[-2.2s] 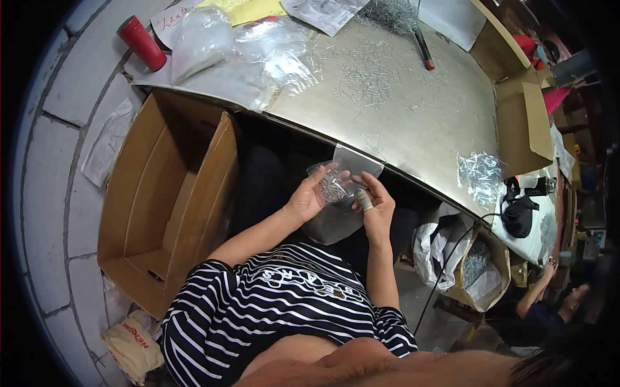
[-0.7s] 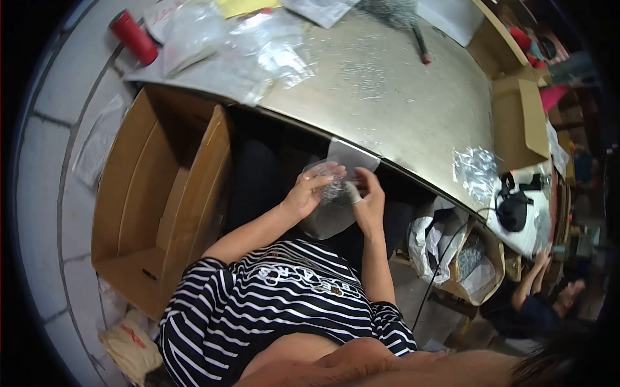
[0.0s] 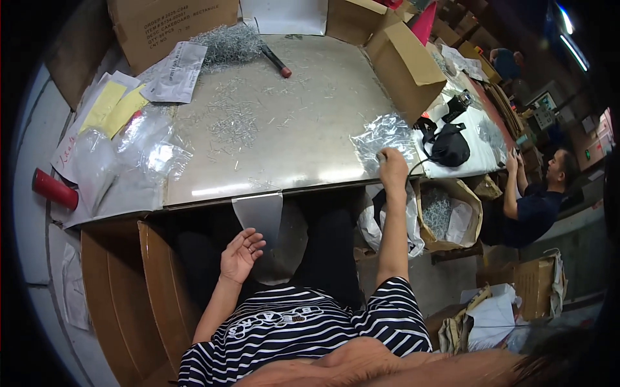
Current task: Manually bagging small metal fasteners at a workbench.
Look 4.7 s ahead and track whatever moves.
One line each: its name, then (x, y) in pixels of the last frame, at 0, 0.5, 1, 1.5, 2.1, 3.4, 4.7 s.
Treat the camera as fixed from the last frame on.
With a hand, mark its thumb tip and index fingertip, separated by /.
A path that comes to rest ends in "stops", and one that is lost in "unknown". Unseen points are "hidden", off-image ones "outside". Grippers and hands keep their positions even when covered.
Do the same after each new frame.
small clear plastic bag: hidden hidden (169, 162) (187, 175) (247, 221) (265, 248) (271, 267)
bunch of metal fasteners: hidden hidden hidden (264, 145) (277, 161) (258, 158) (271, 270)
left hand: (239, 238)/(252, 230) (232, 234)/(244, 228) (225, 218)/(230, 211) (212, 201)/(200, 181) (233, 211)/(235, 209) (257, 238)/(258, 228) (271, 260)/(274, 257)
right hand: (379, 155)/(383, 149) (377, 135)/(377, 119) (312, 87)/(319, 75) (265, 148)/(266, 125) (249, 215)/(250, 212) (253, 160)/(251, 138) (273, 251)/(264, 242)

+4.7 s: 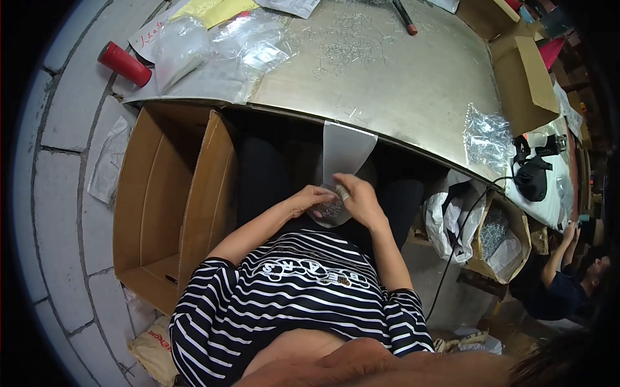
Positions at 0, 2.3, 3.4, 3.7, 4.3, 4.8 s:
small clear plastic bag: hidden (323, 162) (334, 191) (331, 194) (328, 205) (339, 190)
bunch of metal fasteners: hidden (381, 100) (359, 106) (337, 180) (327, 207) (338, 191)
left hand: (332, 199)/(335, 197) (310, 133)/(313, 130) (330, 163)/(338, 165) (324, 173)/(334, 180) (336, 203)/(339, 197) (335, 171)/(348, 174)
right hand: (341, 190)/(336, 177) (328, 147)/(333, 142) (357, 104)/(362, 84) (365, 152)/(359, 136) (338, 193)/(333, 187) (348, 182)/(349, 176)

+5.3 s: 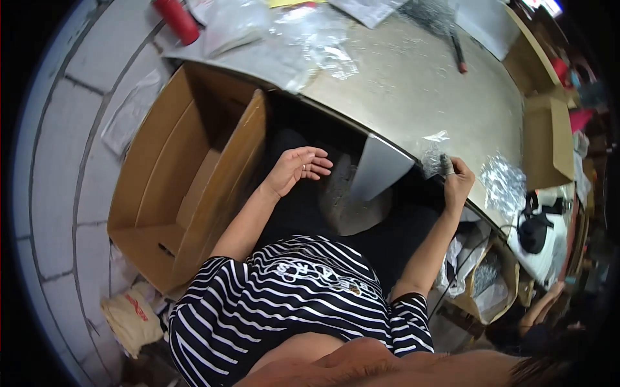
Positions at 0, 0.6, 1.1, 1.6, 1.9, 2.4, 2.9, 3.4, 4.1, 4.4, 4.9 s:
small clear plastic bag: (435, 158) (445, 156) (448, 161) (424, 181) (480, 186) hidden hidden hidden hidden hidden hidden
small clear plastic bag: hidden hidden hidden hidden hidden (336, 60) (338, 58) (356, 118) (355, 196) (346, 214) (357, 192)
bunch of metal fasteners: (433, 164) (437, 164) (442, 167) (429, 183) (482, 189) hidden hidden hidden hidden hidden hidden
bunch of metal fasteners: hidden hidden hidden hidden hidden hidden (410, 52) (421, 108) (426, 121) stops
left hand: (312, 154)/(324, 156) (267, 155)/(278, 153) (280, 154)/(291, 152) (316, 156)/(324, 156) (330, 160)/(338, 161) (331, 154)/(337, 154) (342, 75)/(340, 57) (351, 122)/(353, 118) (358, 177)/(359, 174) (350, 196)/(351, 198) (359, 181)/(357, 171)
right hand: (446, 160)/(447, 162) (453, 161)/(452, 164) (460, 167)/(461, 171) (437, 184)/(439, 186) (481, 189)/(482, 191) (485, 190)/(494, 172) (413, 55)/(423, 45) (413, 112)/(412, 94) (366, 182)/(368, 173) (354, 208)/(354, 206) (442, 144)/(450, 137)

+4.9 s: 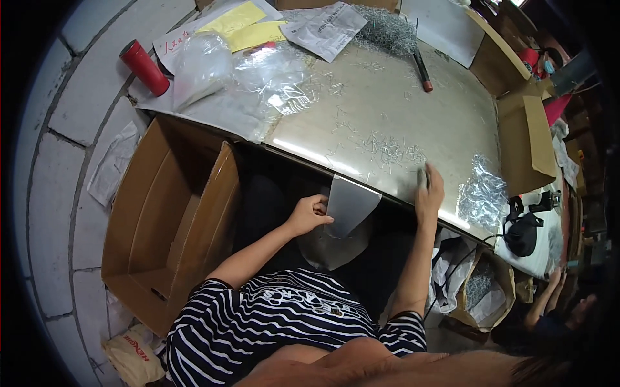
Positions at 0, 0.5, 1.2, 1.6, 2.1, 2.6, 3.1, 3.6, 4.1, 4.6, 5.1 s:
small clear plastic bag: (332, 230) (326, 237) (326, 253) (335, 247) (474, 173) hidden hidden hidden hidden hidden hidden
small clear plastic bag: hidden hidden hidden hidden (291, 100) (306, 104) (318, 133) (327, 201) (329, 239) stops
black tool with red tip: (421, 70) (421, 70) (421, 70) (421, 70) (421, 70) (424, 80) (407, 70) stops
bunch of metal fasteners: (392, 152) (340, 181) (326, 253) (336, 248) hidden hidden hidden hidden hidden hidden hidden
bunch of metal fasteners: hidden hidden hidden hidden hidden hidden (408, 132) (400, 153) (400, 153) (400, 153) (381, 157)
left hand: (333, 220)/(330, 209) (312, 201)/(326, 222) (329, 248)/(335, 239) (336, 229)/(343, 232) (306, 133)/(308, 120) (294, 138)/(287, 105) (320, 171)/(322, 147) (322, 176)/(322, 175) (329, 225)/(330, 225) (322, 237)/(317, 231) (330, 215)/(338, 217)
right hand: (412, 172)/(420, 163) (358, 187)/(354, 166) (337, 244)/(330, 230) (347, 240)/(348, 232) (455, 168)/(460, 158) (418, 66)/(419, 57) (406, 126)/(406, 112) (341, 190)/(344, 185) (339, 226)/(338, 220) (355, 237)/(354, 232) (372, 153)/(374, 135)

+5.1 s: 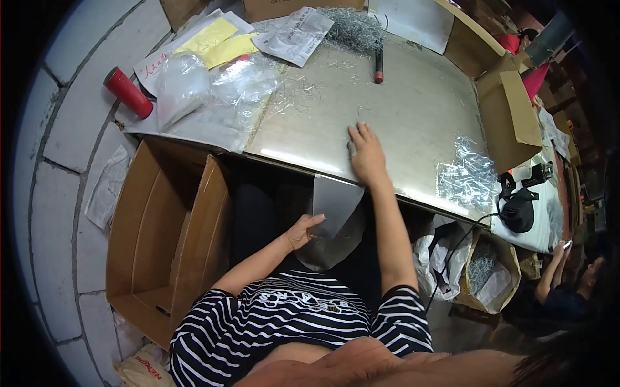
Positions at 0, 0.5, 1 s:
bunch of metal fasteners: (360, 150) (324, 230) (317, 247)
left hand: (319, 213)/(328, 214) (321, 239)/(334, 228) (323, 247)/(327, 238)
right hand: (353, 147)/(353, 129) (361, 216)/(357, 203) (322, 242)/(317, 232)

